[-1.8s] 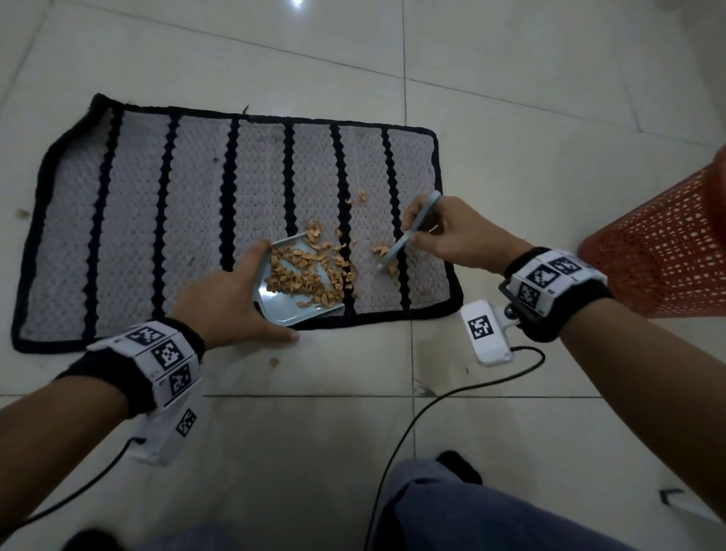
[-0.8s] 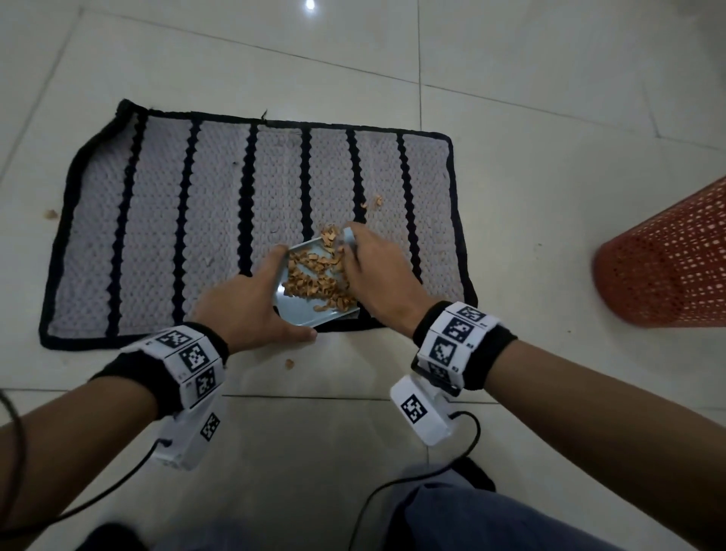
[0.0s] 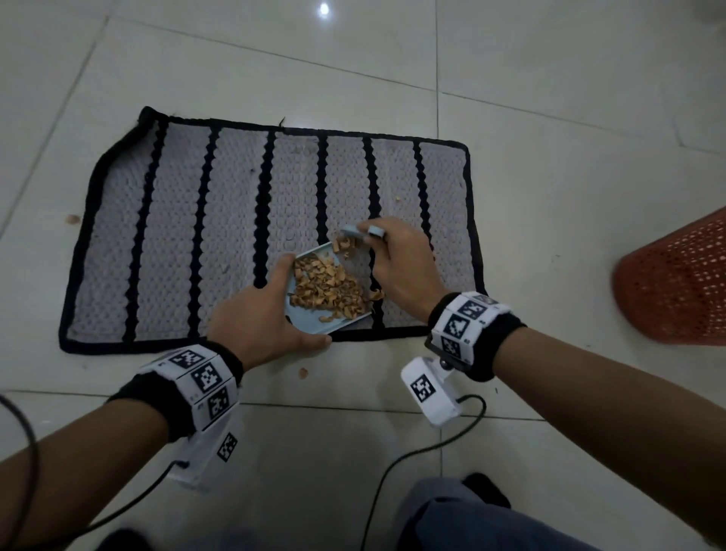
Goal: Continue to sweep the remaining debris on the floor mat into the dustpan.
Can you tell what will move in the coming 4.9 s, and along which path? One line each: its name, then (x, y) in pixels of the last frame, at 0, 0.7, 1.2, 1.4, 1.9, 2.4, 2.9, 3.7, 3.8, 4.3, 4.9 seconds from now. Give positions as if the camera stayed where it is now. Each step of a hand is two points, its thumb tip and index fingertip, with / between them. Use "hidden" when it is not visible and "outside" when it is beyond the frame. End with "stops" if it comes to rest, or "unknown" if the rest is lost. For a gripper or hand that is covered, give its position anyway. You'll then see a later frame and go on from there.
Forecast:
light blue hand brush: (360, 233) (364, 252) (416, 186) (377, 206) (363, 258) (382, 202) (402, 221) (398, 240) (414, 242) (384, 238) (372, 219)
left hand: (332, 336)/(291, 251) (328, 333)/(289, 247) (328, 322)/(295, 235) (326, 324)/(293, 238) (327, 327)/(295, 240) (326, 324)/(296, 239) (327, 325)/(296, 239) stops
right hand: (368, 234)/(361, 234) (387, 251)/(371, 249) (428, 180)/(424, 182) (385, 206)/(383, 211) (359, 262)/(351, 254) (393, 202)/(385, 202) (414, 216)/(405, 212) (412, 230)/(399, 228) (425, 229)/(412, 234) (386, 222)/(380, 229) (387, 216)/(378, 215)

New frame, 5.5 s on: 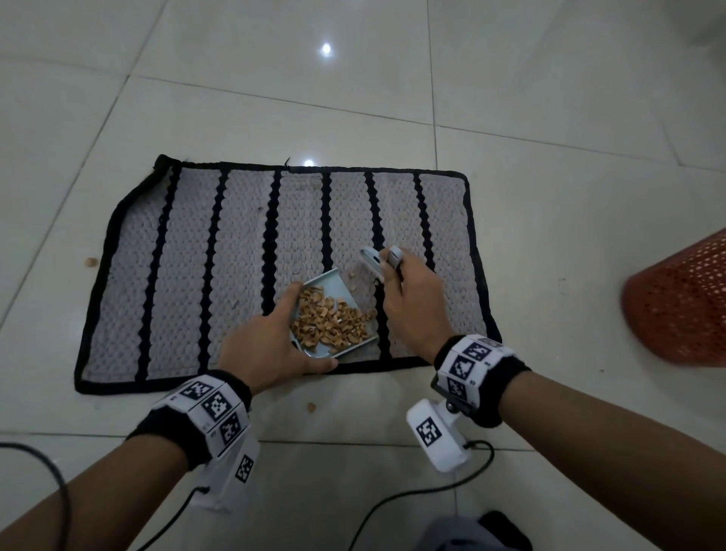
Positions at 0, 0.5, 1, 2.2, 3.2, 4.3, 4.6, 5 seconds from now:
light blue dustpan: (331, 316) (330, 315) (318, 310) (314, 329) stops
light blue hand brush: (378, 261) (363, 301) (406, 286) (379, 271) (353, 296) (352, 325) (372, 279) (335, 268)
pile of brown debris: (330, 320) (327, 323) (313, 318) (309, 337) stops
left hand: (338, 360)/(299, 277) (339, 362)/(299, 277) (321, 359)/(288, 272) (327, 376)/(278, 293) stops
right hand: (387, 263)/(381, 257) (377, 306)/(367, 298) (409, 270)/(402, 276) (387, 262)/(385, 262) (365, 305)/(357, 293) (347, 327)/(341, 317) (381, 280)/(378, 275) (350, 268)/(343, 268)

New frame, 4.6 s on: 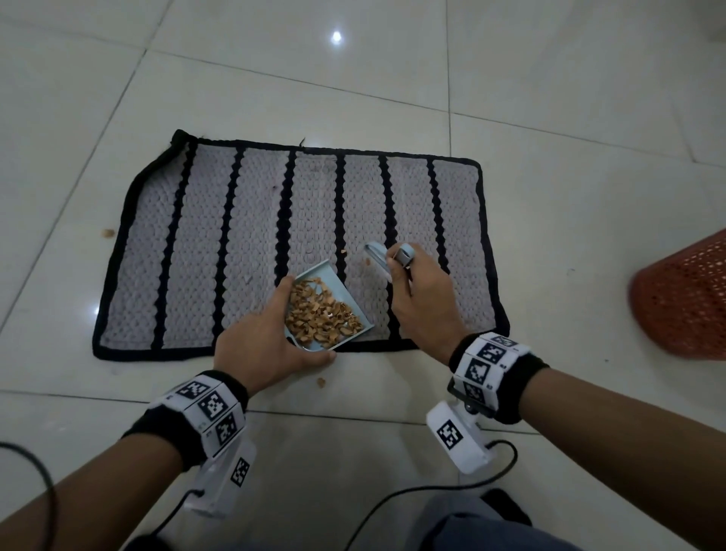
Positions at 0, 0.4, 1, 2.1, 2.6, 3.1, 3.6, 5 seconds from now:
light blue dustpan: (324, 307) (325, 306) (324, 306) (323, 305) (260, 341) (263, 412) (273, 416) (57, 283)
light blue hand brush: (386, 258) (350, 247) (366, 260) (370, 278) (380, 294) (357, 389) (325, 405) (133, 207)
pile of brown debris: (321, 315) (320, 314) (320, 316) (318, 314) (255, 351) (258, 422) (268, 426) (58, 293)
left hand: (337, 353)/(288, 271) (336, 352)/(290, 271) (336, 351)/(289, 271) (335, 352)/(288, 271) (273, 400)/(228, 307) (267, 477)/(236, 361) (275, 476)/(247, 364) (94, 325)/outside
right hand: (396, 260)/(391, 255) (365, 246)/(357, 247) (378, 260)/(372, 260) (380, 271)/(376, 271) (391, 274)/(389, 274) (355, 376)/(373, 386) (323, 399)/(342, 411) (147, 174)/(146, 180)

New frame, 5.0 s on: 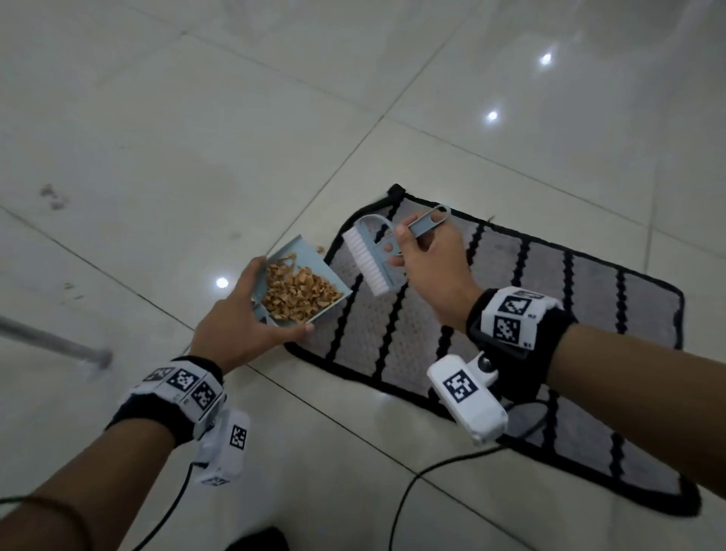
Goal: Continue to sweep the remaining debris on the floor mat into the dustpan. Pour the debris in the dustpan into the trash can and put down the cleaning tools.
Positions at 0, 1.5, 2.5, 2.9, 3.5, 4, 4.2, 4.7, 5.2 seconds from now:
light blue dustpan: (299, 284) (260, 247) outside outside outside outside outside hidden hidden
light blue hand brush: (381, 248) (284, 206) outside hidden hidden hidden hidden hidden hidden
pile of brown debris: (297, 292) (270, 261) (722, 159) outside outside hidden hidden hidden hidden
left hand: (314, 328)/(267, 257) (285, 286)/(245, 234) outside/(689, 92) outside outside outside outside outside outside
right hand: (403, 226)/(400, 230) (311, 195)/(312, 196) outside unknown

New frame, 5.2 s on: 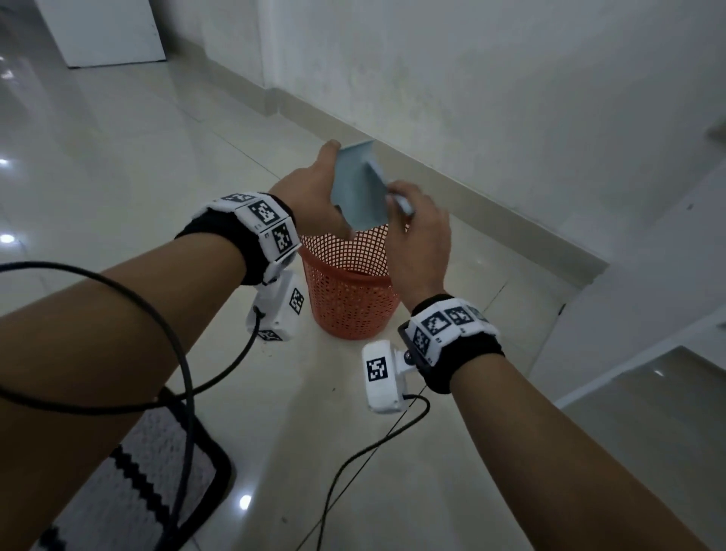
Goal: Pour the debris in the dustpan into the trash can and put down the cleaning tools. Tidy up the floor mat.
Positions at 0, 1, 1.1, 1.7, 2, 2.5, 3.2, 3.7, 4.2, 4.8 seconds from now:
light blue dustpan: (358, 186) (385, 197) (394, 201) (489, 299) (462, 362) (463, 364) (438, 371) hidden hidden hidden
light blue hand brush: (391, 193) (395, 195) (405, 199) (489, 296) (462, 358) (460, 364) (436, 371) hidden hidden hidden
gray floor mat with black stripes: (136, 483) (136, 483) (136, 483) (136, 483) (136, 483) (136, 483) (136, 483) (136, 483) outside outside
left hand: (353, 238)/(336, 147) (381, 226)/(376, 196) (391, 229)/(388, 204) (474, 334)/(471, 277) (444, 396)/(436, 351) (430, 390)/(427, 365) (265, 419)/(256, 366) outside outside outside
right hand: (393, 201)/(389, 188) (370, 236)/(372, 195) (376, 235)/(388, 187) (444, 346)/(461, 327) (428, 412)/(441, 394) (420, 411)/(442, 384) (275, 420)/(279, 377) (7, 550)/outside outside outside

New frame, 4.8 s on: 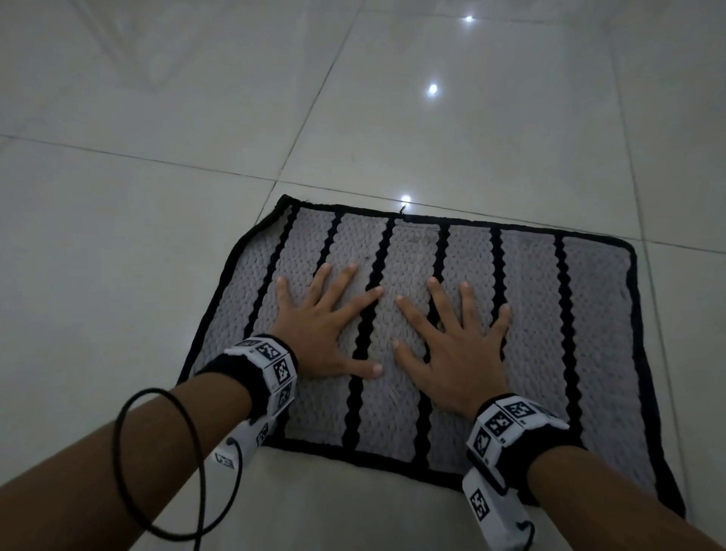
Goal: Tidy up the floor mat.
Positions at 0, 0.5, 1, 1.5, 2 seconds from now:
gray floor mat with black stripes: (408, 339) (402, 316) (395, 321) (406, 328) (405, 329)
left hand: (381, 371)/(379, 285) (348, 271)/(315, 229) (338, 257)/(303, 207) (348, 253)/(310, 209) (328, 229)/(281, 192)
right hand: (397, 346)/(402, 300) (394, 343)/(403, 297) (397, 345)/(406, 299) (409, 351)/(418, 302) (411, 352)/(419, 303)

